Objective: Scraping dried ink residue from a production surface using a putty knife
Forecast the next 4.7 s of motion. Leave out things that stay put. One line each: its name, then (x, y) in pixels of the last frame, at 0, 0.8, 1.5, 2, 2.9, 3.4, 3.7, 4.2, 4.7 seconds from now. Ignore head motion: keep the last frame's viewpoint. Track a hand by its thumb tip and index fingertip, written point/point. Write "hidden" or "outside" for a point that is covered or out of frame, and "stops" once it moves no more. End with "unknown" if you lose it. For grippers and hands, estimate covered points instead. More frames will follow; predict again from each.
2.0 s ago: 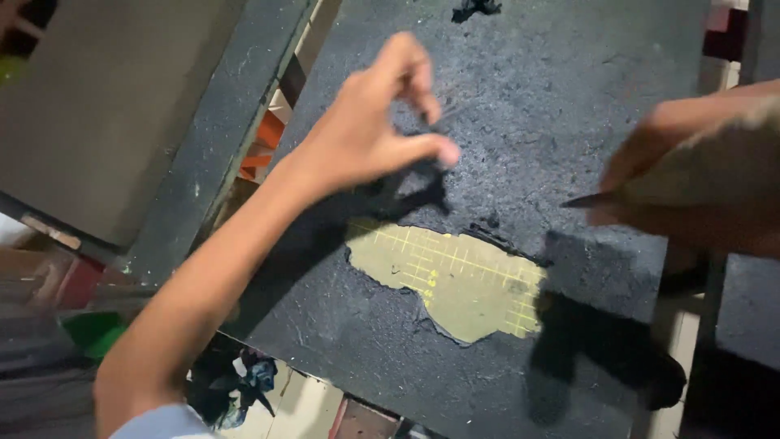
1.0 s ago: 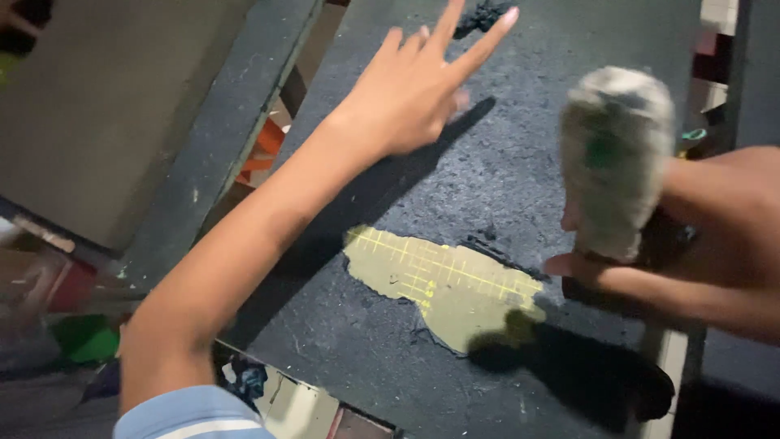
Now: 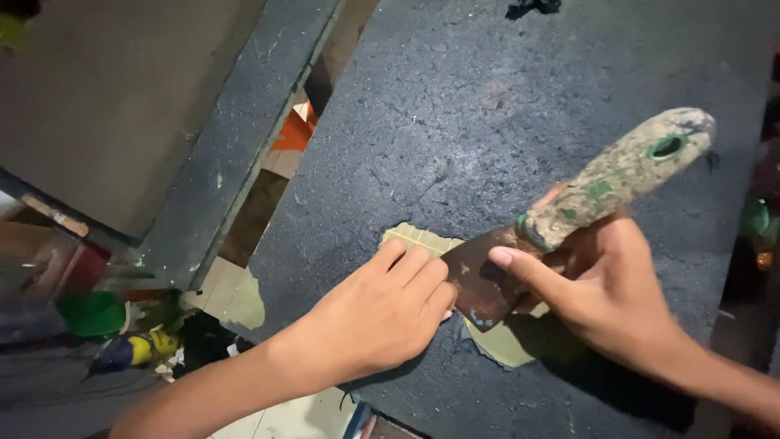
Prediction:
putty knife with paint-crusted green handle: (548, 222) (547, 215) (594, 182) (595, 186) (604, 173) (538, 231) (534, 230) (537, 237) (552, 222)
left hand: (454, 294)/(428, 301) (452, 299)/(431, 304) (459, 290)/(456, 307) (465, 282)/(448, 309) (476, 289)/(455, 308) (473, 306)/(458, 314) (471, 307)/(457, 314) (465, 313)/(454, 315) (466, 336)/(453, 313)
right hand: (496, 252)/(525, 250) (493, 241)/(540, 285) (549, 190)/(527, 205) (543, 196)/(544, 213) (550, 200)/(571, 183) (497, 267)/(565, 279) (499, 266)/(567, 274) (496, 270)/(601, 295) (513, 262)/(520, 235)

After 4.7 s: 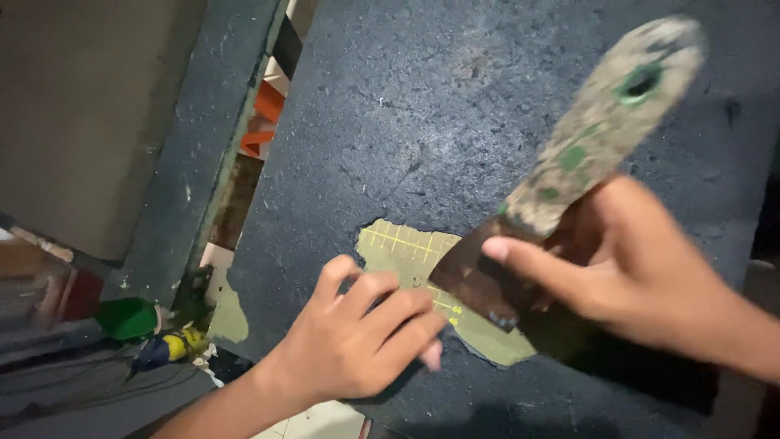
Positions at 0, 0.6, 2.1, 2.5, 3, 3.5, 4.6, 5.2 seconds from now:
putty knife with paint-crusted green handle: (536, 207) (569, 165) (528, 233) (525, 240) (587, 185) (573, 193) (535, 248) (524, 236)
left hand: (438, 351)/(431, 319) (467, 320)/(434, 335) (444, 332)/(426, 350) (437, 328)/(424, 349) (470, 364)/(479, 332) (460, 340)/(430, 354) (445, 335)/(431, 345) (433, 332)/(433, 339)
right hand: (494, 257)/(503, 224) (519, 212)/(630, 237) (490, 280)/(545, 273) (492, 288)/(531, 271) (542, 232)/(598, 203) (522, 247)/(565, 245) (511, 302)/(528, 287) (491, 289)/(498, 263)

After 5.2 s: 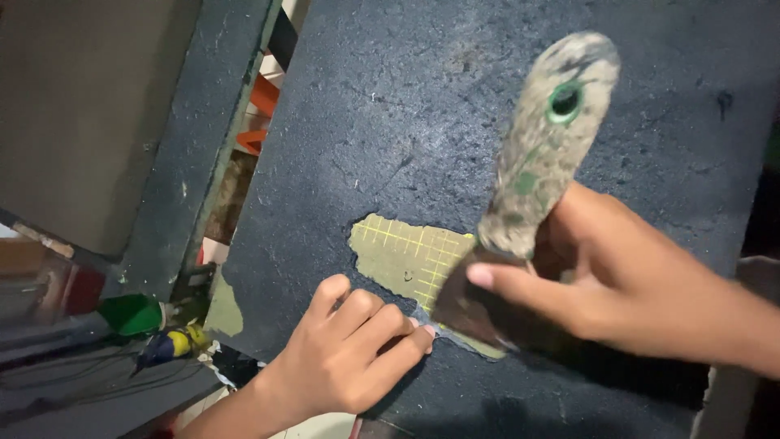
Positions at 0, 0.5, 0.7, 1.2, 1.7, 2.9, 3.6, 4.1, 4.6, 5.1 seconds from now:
putty knife with paint-crusted green handle: (509, 229) (565, 193) (578, 177) (564, 188) (508, 228) (514, 224) (506, 209) (638, 54) (734, 8) (734, 6)
left hand: (421, 325)/(422, 332) (444, 354)/(457, 316) (439, 311)/(433, 324) (437, 326)/(417, 342) (424, 317)/(402, 348) (412, 322)/(378, 350) (362, 348)/(371, 346) (337, 262)/(371, 254) (548, 27)/(515, 17) outside
right hand: (477, 282)/(485, 256) (525, 254)/(534, 202) (530, 235)/(589, 209) (524, 244)/(594, 222) (467, 272)/(540, 269) (490, 273)/(532, 254) (478, 254)/(477, 227) (624, 77)/(605, 81) (697, 40)/(712, 18) (701, 26)/(717, 7)

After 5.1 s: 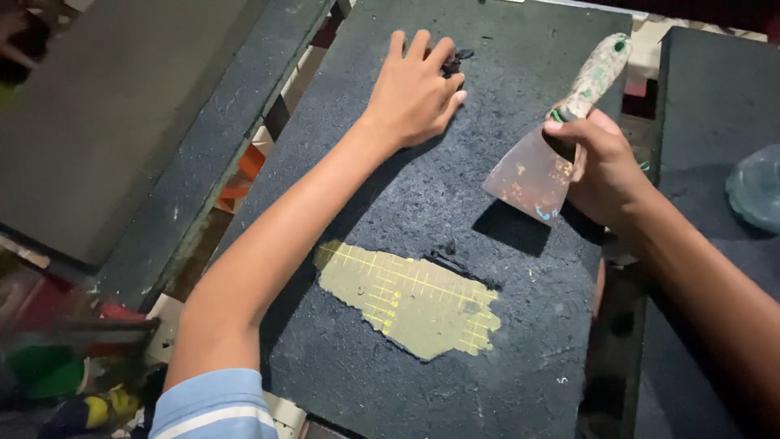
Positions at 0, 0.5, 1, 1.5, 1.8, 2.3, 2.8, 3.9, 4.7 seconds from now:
putty knife with paint-crusted green handle: (564, 118) (564, 119) (592, 83) (435, 384) (419, 374) (406, 361) (436, 341) stops
left hand: (464, 93)/(448, 78) (464, 113)/(420, 94) (465, 284)/(469, 253) (467, 259)/(462, 247) (446, 209)/(475, 191) (401, 324)/(418, 305) (449, 274)/(440, 280) (457, 265)/(438, 282) (439, 264)/(434, 288)
right hand: (548, 127)/(559, 119) (547, 129)/(558, 121) (560, 99)/(570, 78) (442, 377)/(428, 353) (428, 363)/(419, 327) (424, 342)/(422, 320) (447, 309)/(438, 286) (449, 307)/(442, 285) (444, 307)/(439, 293)

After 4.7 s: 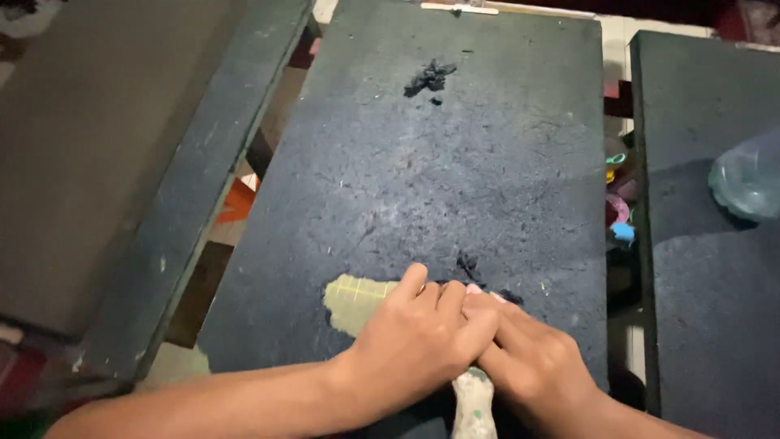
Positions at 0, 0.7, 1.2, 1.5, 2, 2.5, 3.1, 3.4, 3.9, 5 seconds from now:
putty knife with paint-crusted green handle: (472, 376) (476, 426) (475, 363) (487, 360) (465, 373) (712, 219) (553, 420) outside (449, 387) (452, 397)
left hand: (461, 295)/(459, 321) (473, 324)/(479, 329) (482, 269)/(468, 301) (463, 298)/(470, 311) (468, 283)/(460, 310) (486, 297)/(485, 203) (465, 276)/(475, 277) (437, 205)/(446, 200) (389, 253)/(393, 255) (392, 238)/(388, 243)
right hand: (471, 338)/(463, 324) (479, 369)/(468, 354) (473, 303)/(469, 306) (480, 344)/(479, 331) (465, 321)/(459, 314) (578, 270)/(556, 222) (534, 380)/(513, 349) (482, 396)/(456, 369) (429, 349)/(408, 323) (438, 342)/(416, 325)

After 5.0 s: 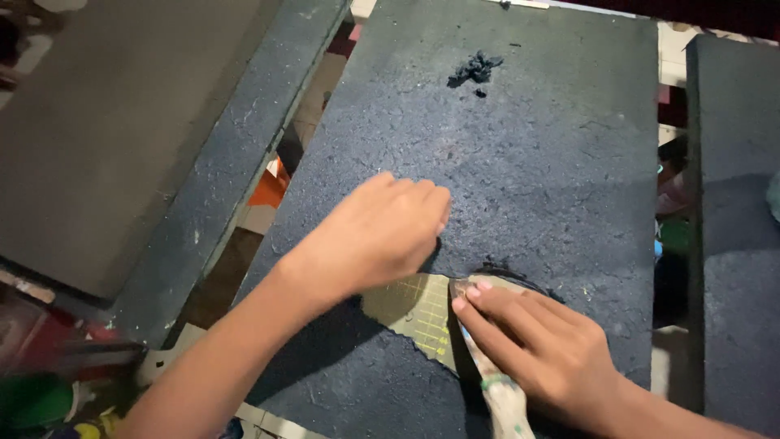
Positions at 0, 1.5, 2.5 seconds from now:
left hand: (434, 224)/(429, 229) (426, 271)/(415, 267) (442, 266)/(407, 267)
right hand: (484, 327)/(461, 309) (488, 321)/(472, 301) (491, 311)/(471, 301)

